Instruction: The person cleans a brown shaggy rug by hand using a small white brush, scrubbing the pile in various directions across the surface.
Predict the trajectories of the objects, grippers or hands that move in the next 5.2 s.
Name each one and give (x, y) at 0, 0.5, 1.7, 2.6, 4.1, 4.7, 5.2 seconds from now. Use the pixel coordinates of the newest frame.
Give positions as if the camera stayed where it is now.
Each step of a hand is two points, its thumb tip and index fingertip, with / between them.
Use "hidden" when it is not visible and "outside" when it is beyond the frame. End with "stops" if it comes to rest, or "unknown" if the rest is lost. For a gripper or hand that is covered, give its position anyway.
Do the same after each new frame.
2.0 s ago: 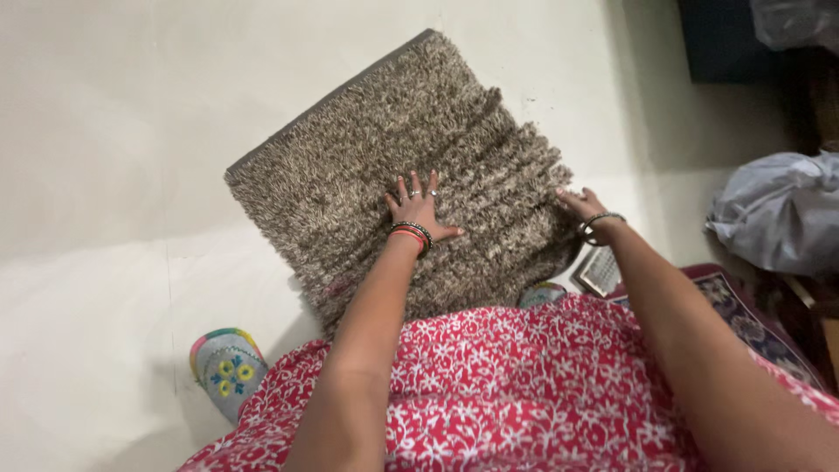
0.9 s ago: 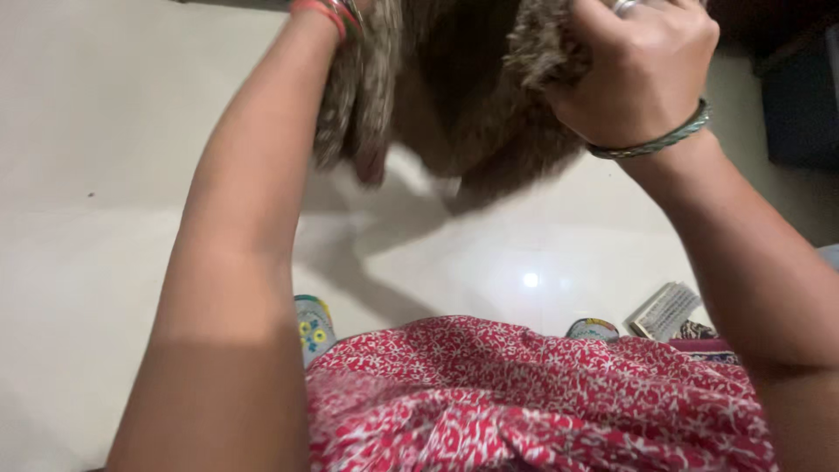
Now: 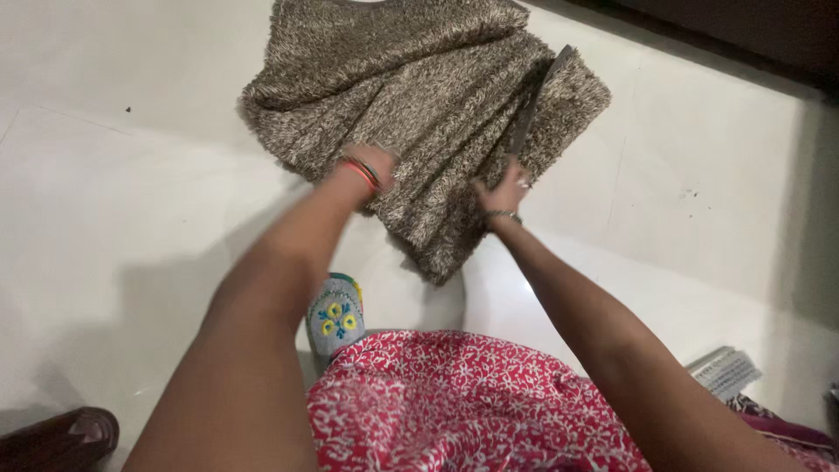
brown shaggy rug: (419, 105) (421, 145) (423, 156) (420, 154) (421, 172) (421, 189) (426, 187)
small white scrub brush: (721, 374) (721, 374) (721, 374) (569, 229) (515, 202) (511, 200) (503, 198)
left hand: (387, 180)/(384, 157) (362, 210)/(377, 174) (431, 285)/(406, 222) (435, 255)/(420, 213) (460, 297)/(461, 293) (453, 304)/(414, 254) (414, 258)/(395, 234)
right hand: (475, 183)/(504, 166) (538, 281)/(538, 281) (603, 271)/(623, 267) (573, 248)/(626, 189) (506, 223)/(535, 214) (503, 218)/(534, 209) (495, 222)/(518, 187)

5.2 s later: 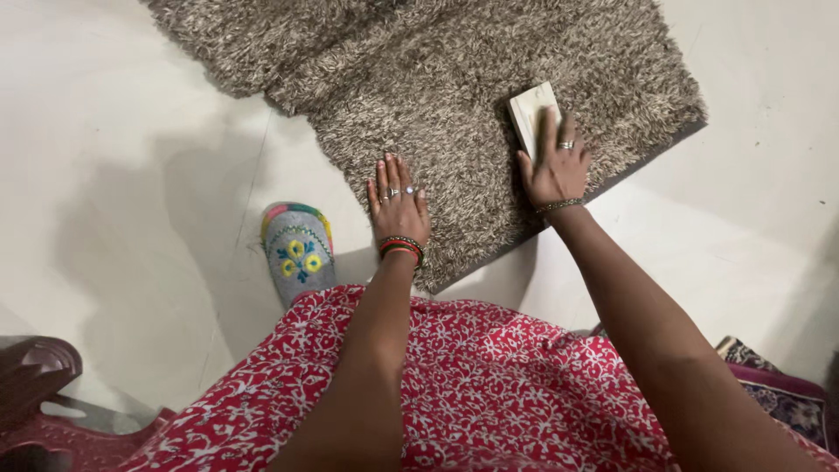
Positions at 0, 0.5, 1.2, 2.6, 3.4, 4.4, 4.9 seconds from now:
brown shaggy rug: (439, 98) (436, 91) (420, 92) (432, 91) (413, 81) (412, 60) (405, 64)
small white scrub brush: (537, 122) (490, 175) (593, 160) (450, 215) (630, 132) (547, 162) (700, 114)
left hand: (418, 189)/(396, 157) (399, 200)/(375, 167) (406, 211)/(381, 168) (460, 308)/(484, 292) (462, 310)/(487, 283) (465, 283)/(488, 259) (467, 286)/(490, 262)
right hand: (520, 150)/(556, 107) (476, 206)/(495, 164) (559, 184)/(602, 154) (468, 237)/(464, 203) (594, 164)/(619, 126) (538, 205)/(557, 177) (672, 132)/(712, 103)

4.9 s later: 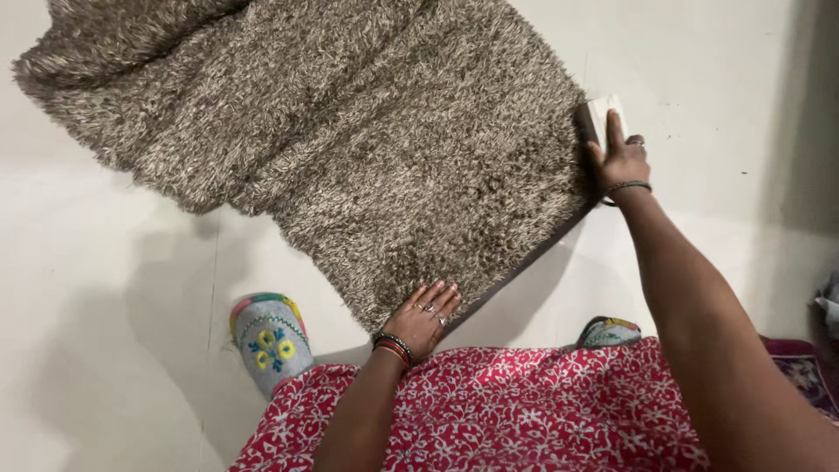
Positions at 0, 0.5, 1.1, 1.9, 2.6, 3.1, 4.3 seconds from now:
brown shaggy rug: (334, 131) (344, 126) (342, 128) (374, 134) (369, 129) (371, 142) (368, 153)
small white scrub brush: (604, 127) (574, 173) (420, 264) (383, 301) (339, 234) (463, 180) (429, 251)
left hand: (441, 324)/(458, 295) (441, 327)/(458, 296) (438, 331)/(461, 307) (442, 327)/(461, 305) (442, 323)/(466, 299) (456, 352)/(480, 322) (367, 258)/(335, 234)
right hand: (589, 143)/(616, 111) (558, 202)/(576, 166) (440, 289)/(432, 245) (417, 299)/(374, 286) (369, 253)/(329, 241) (456, 207)/(468, 167) (449, 270)/(440, 233)

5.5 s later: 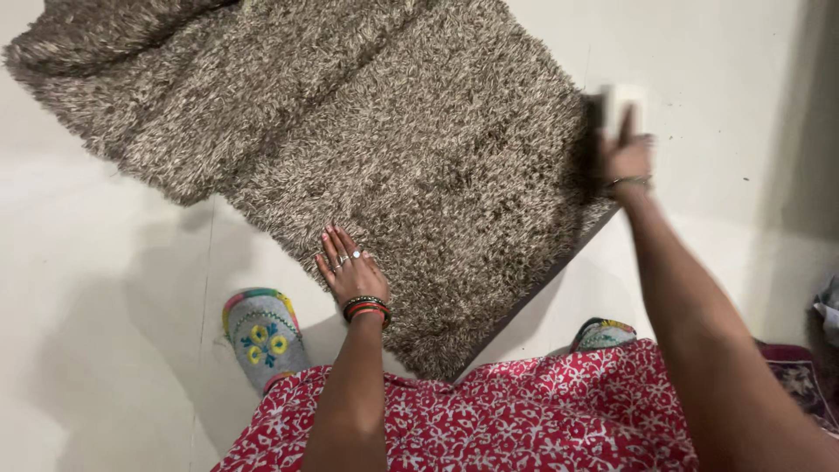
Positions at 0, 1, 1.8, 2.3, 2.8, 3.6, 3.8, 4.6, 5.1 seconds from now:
brown shaggy rug: (341, 138) (349, 132) (349, 126) (347, 133) (339, 132) (350, 140) (353, 146) (366, 152) (363, 157)
small white scrub brush: (621, 119) (486, 241) (442, 303) (628, 151) (508, 187) (555, 168) (443, 237) (388, 271) (516, 118)
left hand: (366, 254)/(334, 227) (366, 250)/(336, 223) (370, 250)/(340, 224) (368, 249)/(337, 223) (459, 311)/(480, 279) (458, 323)/(477, 294) (460, 322)/(478, 295) (457, 334)/(463, 317) (463, 341)/(482, 312)
right hand: (588, 137)/(620, 112) (498, 263)/(491, 228) (459, 316)/(451, 282) (609, 156)/(639, 135) (504, 214)/(529, 176) (531, 204)/(560, 183) (462, 263)/(451, 224) (410, 275)/(415, 248) (498, 156)/(521, 120)

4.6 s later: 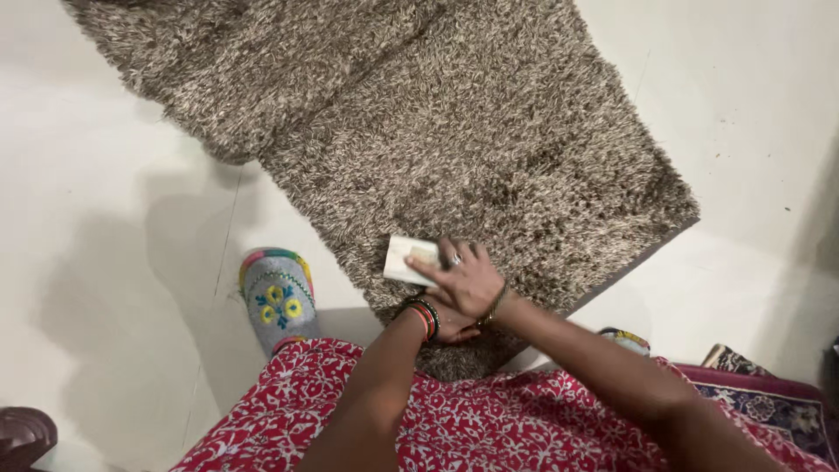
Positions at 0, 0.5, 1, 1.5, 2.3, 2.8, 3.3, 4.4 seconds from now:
brown shaggy rug: (406, 138) (402, 143) (403, 143) (427, 149) (441, 150) (424, 151) (441, 155) (401, 123)
small white scrub brush: (416, 261) (566, 125) (583, 107) (596, 116) (463, 167) (617, 107) (422, 180) (666, 122)
left hand: (473, 333)/(479, 317) (478, 341)/(500, 315) (482, 342)/(503, 317) (485, 342)/(507, 317) (342, 214)/(315, 178) (338, 223)/(309, 183) (336, 224)/(306, 183) (339, 218)/(311, 187)
right hand: (438, 269)/(445, 242) (541, 161)/(570, 127) (561, 135)/(578, 104) (574, 141)/(602, 102) (456, 197)/(473, 152) (584, 125)/(614, 94) (437, 203)/(442, 173) (629, 135)/(671, 104)

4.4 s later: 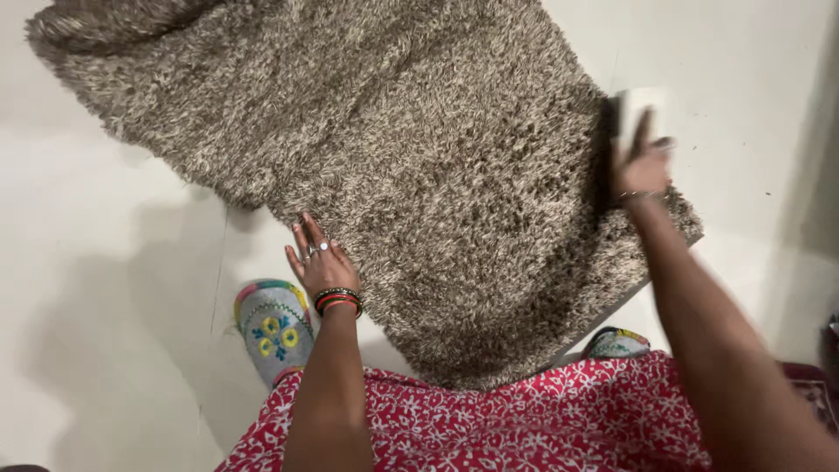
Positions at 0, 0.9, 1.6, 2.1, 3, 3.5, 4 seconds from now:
brown shaggy rug: (387, 144) (381, 151) (380, 148) (397, 161) (408, 166) (412, 165) (401, 165)
small white scrub brush: (641, 125) (515, 128) (591, 90) (602, 123) (548, 122) (443, 219) (495, 161)
left hand: (333, 241)/(303, 214) (332, 244)/(303, 215) (333, 247)/(305, 219) (416, 308)/(457, 303) (425, 345)/(460, 335) (427, 345)/(462, 320) (424, 345)/(458, 318)
right hand: (607, 139)/(644, 108) (499, 169)/(521, 145) (576, 103)/(606, 77) (583, 145)/(614, 108) (536, 153)/(546, 117) (459, 245)/(443, 212) (494, 186)/(511, 164)

